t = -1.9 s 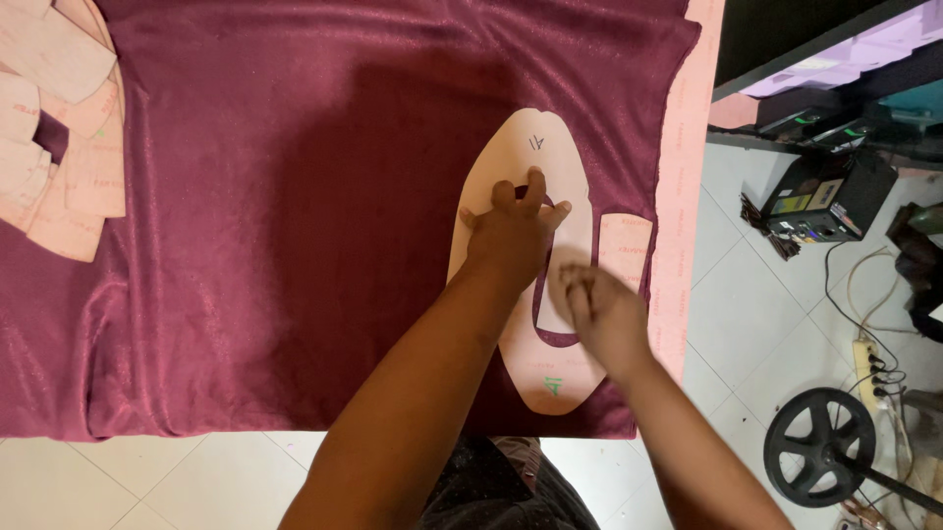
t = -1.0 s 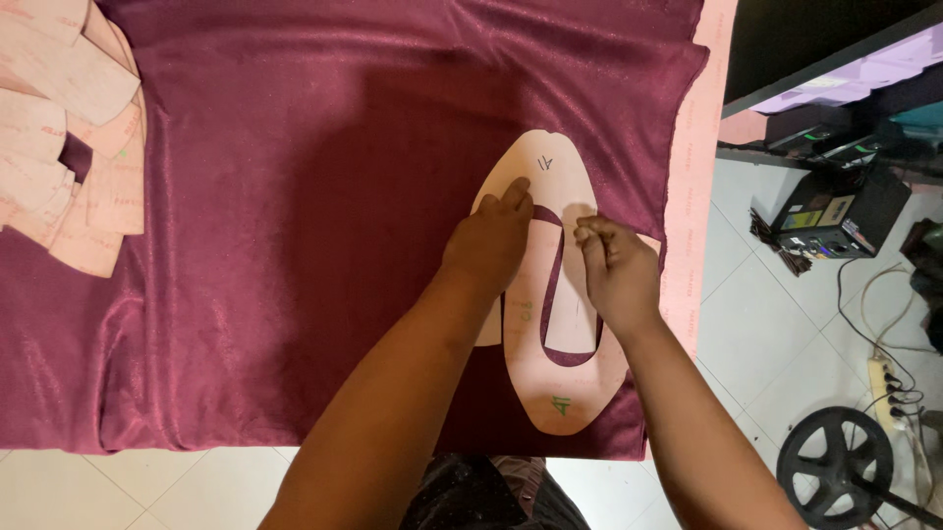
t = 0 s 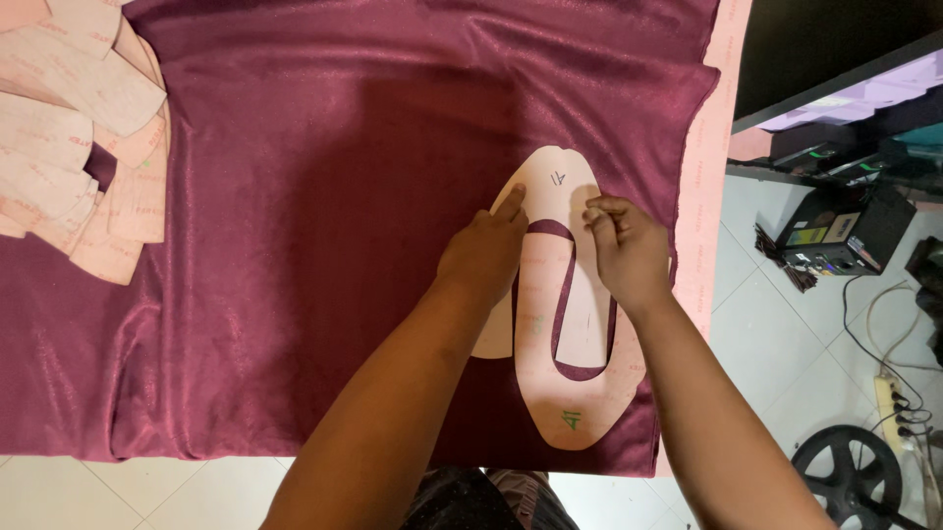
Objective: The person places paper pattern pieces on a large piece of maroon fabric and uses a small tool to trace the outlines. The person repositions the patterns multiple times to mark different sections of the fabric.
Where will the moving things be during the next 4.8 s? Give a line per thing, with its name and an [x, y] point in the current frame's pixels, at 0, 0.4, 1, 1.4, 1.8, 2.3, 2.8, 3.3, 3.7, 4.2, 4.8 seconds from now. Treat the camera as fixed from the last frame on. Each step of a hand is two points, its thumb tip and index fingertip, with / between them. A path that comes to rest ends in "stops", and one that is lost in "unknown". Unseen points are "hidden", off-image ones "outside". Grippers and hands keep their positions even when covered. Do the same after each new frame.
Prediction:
small thin gold tracing tool: [598, 206] [578, 218] [571, 213] [522, 260] [524, 249] [519, 269] [590, 226] [610, 243] [517, 250] [516, 320] [518, 373]
left hand: [500, 249]/[516, 219] [498, 253]/[518, 215] [492, 250]/[519, 209] [471, 267]/[521, 209] [470, 257]/[517, 211] [466, 262]/[518, 213] [472, 258]/[517, 210] [470, 259]/[518, 210] [478, 253]/[518, 211] [463, 302]/[517, 209] [477, 319]/[519, 212]
right hand: [600, 212]/[591, 205] [582, 227]/[576, 220] [567, 214]/[560, 209] [525, 268]/[520, 258] [531, 264]/[523, 253] [524, 279]/[521, 281] [587, 227]/[582, 220] [599, 243]/[597, 240] [523, 263]/[519, 258] [523, 346]/[518, 335] [525, 382]/[517, 370]

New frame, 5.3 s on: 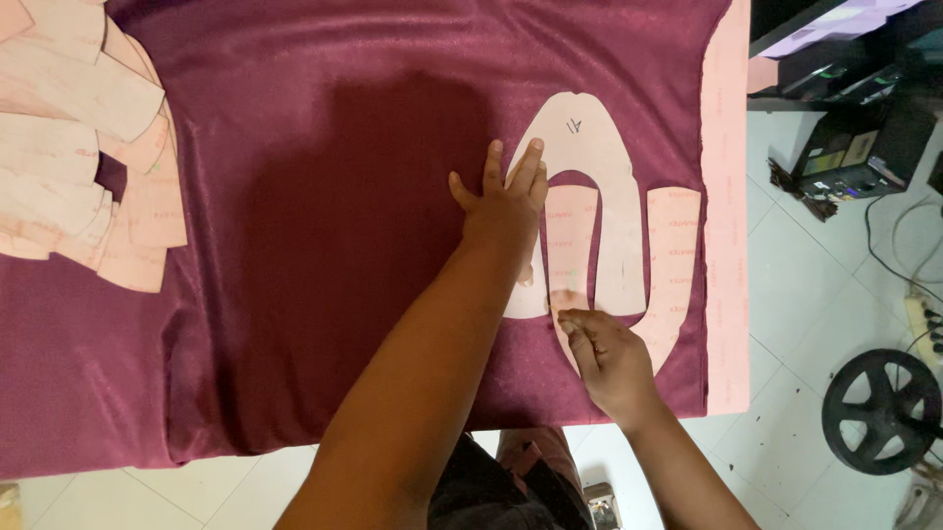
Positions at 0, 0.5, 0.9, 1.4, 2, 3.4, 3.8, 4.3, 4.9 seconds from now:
small thin gold tracing tool: [569, 319] [559, 320] [568, 333] [536, 328] [546, 332] [569, 329] [543, 332] [525, 328] [540, 328]
left hand: [515, 286]/[542, 163] [517, 282]/[540, 163] [518, 283]/[541, 163] [519, 284]/[541, 163] [520, 284]/[543, 163] [517, 260]/[521, 231] [516, 265]/[522, 236] [510, 275]/[526, 231] [518, 261]/[526, 237]
right hand: [572, 327]/[567, 318] [555, 327]/[553, 318] [555, 329]/[551, 320] [543, 337]/[533, 326] [537, 334]/[531, 322] [562, 332]/[555, 321] [541, 339]/[533, 326] [532, 340]/[525, 329] [547, 339]/[546, 326]

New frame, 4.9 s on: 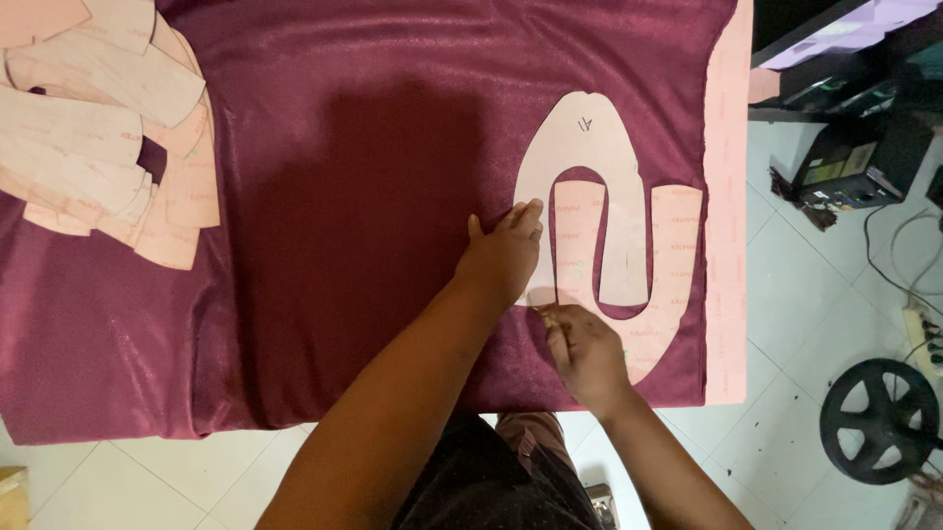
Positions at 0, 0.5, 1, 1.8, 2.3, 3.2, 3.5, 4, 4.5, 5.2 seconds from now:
pink U-shaped paper pattern with green 41: [634, 339] [634, 339] [634, 339] [634, 339] [634, 339] [634, 339] [634, 339] [634, 339] [634, 339] [642, 357]
small thin gold tracing tool: [547, 315] [582, 311] [574, 315] [533, 309] [549, 309] [579, 311] [551, 309] [527, 311] [582, 314] [689, 299]
left hand: [528, 253]/[535, 230] [510, 282]/[536, 224] [512, 285]/[537, 224] [516, 284]/[538, 222] [513, 272]/[541, 217] [514, 292]/[538, 222] [513, 281]/[539, 221] [515, 275]/[538, 221] [510, 289]/[537, 226] [513, 289]/[508, 262]
right hand: [554, 325]/[553, 313] [570, 315]/[572, 305] [568, 315]/[568, 308] [534, 321]/[527, 308] [553, 316]/[548, 308] [578, 317]/[576, 307] [553, 322]/[550, 312] [536, 321]/[530, 312] [580, 316]/[577, 307] [653, 302]/[703, 293]

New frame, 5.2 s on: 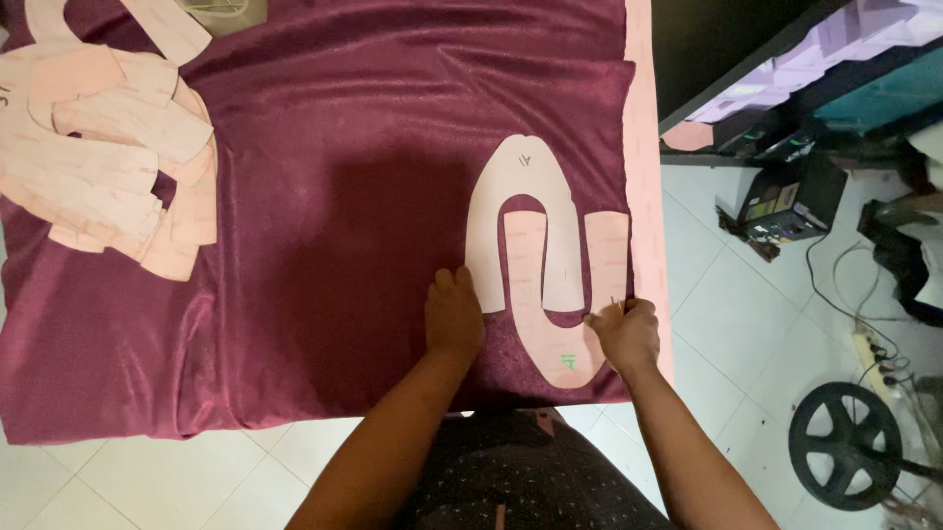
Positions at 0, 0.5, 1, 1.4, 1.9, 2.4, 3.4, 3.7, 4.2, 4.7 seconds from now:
pale U-shaped paper pattern with black 41: [523, 177] [526, 181] [275, 192] [333, 333] [562, 345] [572, 346] [567, 343] stops
pink U-shaped paper pattern with green 41: [567, 344] [669, 371] [615, 268] [496, 99] stops
small thin gold tracing tool: [620, 306] [730, 388] [682, 294] [668, 301] [652, 309] [637, 316] [629, 307] stops
left hand: [470, 299]/[465, 277] [504, 297]/[469, 267] [389, 307]/[388, 301] [381, 378]/[386, 365] [466, 311]/[462, 275] [500, 352]/[504, 307] [494, 350]/[508, 309] stops
right hand: [589, 310]/[632, 302] [730, 352]/[737, 365] [695, 279]/[700, 279] [620, 168]/[600, 172] [610, 312]/[606, 315] [604, 312]/[617, 307] stops

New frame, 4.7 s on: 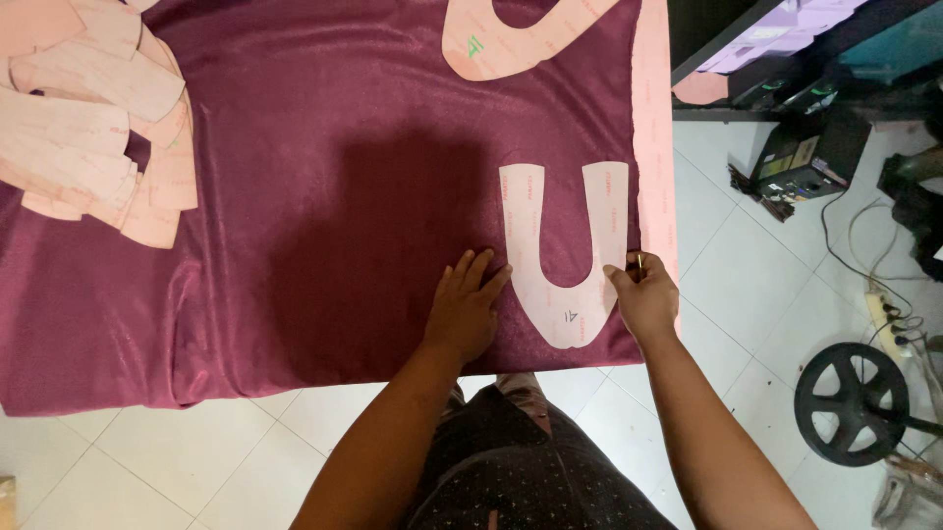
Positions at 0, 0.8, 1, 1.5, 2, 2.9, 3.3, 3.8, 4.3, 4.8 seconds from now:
small thin gold tracing tool: [638, 264] [636, 265] [637, 265] [634, 266] [631, 267] [639, 266] [639, 267] [637, 267] [636, 268] [661, 184]
left hand: [495, 310]/[509, 266] [492, 311]/[509, 265] [492, 311]/[508, 265] [493, 312]/[509, 264] [491, 311]/[509, 264] [493, 306]/[511, 265] [495, 300]/[511, 265] [494, 310]/[510, 265] [516, 303]/[509, 268] [526, 288]/[518, 230]
right hand: [606, 267]/[628, 260] [605, 266]/[629, 261] [605, 267]/[630, 261] [606, 268]/[627, 263] [606, 269]/[627, 262] [608, 266]/[626, 260] [610, 267]/[629, 259] [609, 267]/[628, 261] [608, 269]/[628, 261] [638, 176]/[651, 168]

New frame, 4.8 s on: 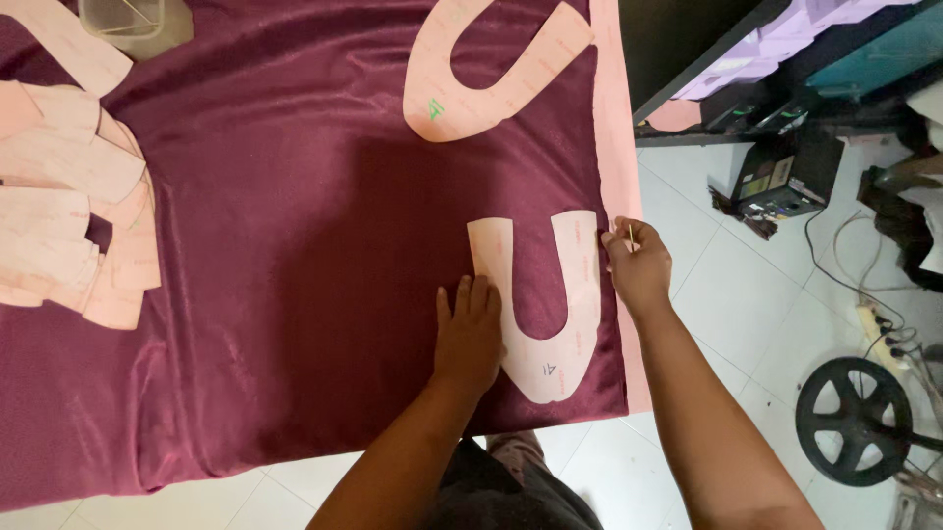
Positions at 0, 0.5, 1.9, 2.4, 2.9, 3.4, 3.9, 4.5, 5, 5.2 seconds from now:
pale U-shaped paper pattern with black 41: [545, 355] [546, 354] [546, 355] [547, 354] [548, 354] [547, 355] [548, 353] [551, 353] [575, 355] [578, 362]
small thin gold tracing tool: [629, 236] [614, 197] [616, 259] [613, 264] [612, 269] [605, 277] [605, 279] [606, 276] [498, 316] [492, 329]
left hand: [502, 345]/[490, 286] [497, 328]/[494, 285] [502, 348]/[484, 277] [502, 347]/[483, 278] [493, 335]/[486, 281] [492, 338]/[487, 278] [493, 341]/[488, 280] [491, 338]/[491, 289] [539, 362]/[532, 345] [539, 351]/[530, 337]
right hand: [605, 229]/[619, 219] [590, 203]/[600, 205] [589, 263]/[604, 252] [589, 285]/[602, 255] [587, 289]/[603, 251] [585, 286]/[599, 246] [588, 287]/[598, 246] [589, 286]/[598, 247] [499, 309]/[499, 305] [496, 321]/[490, 315]

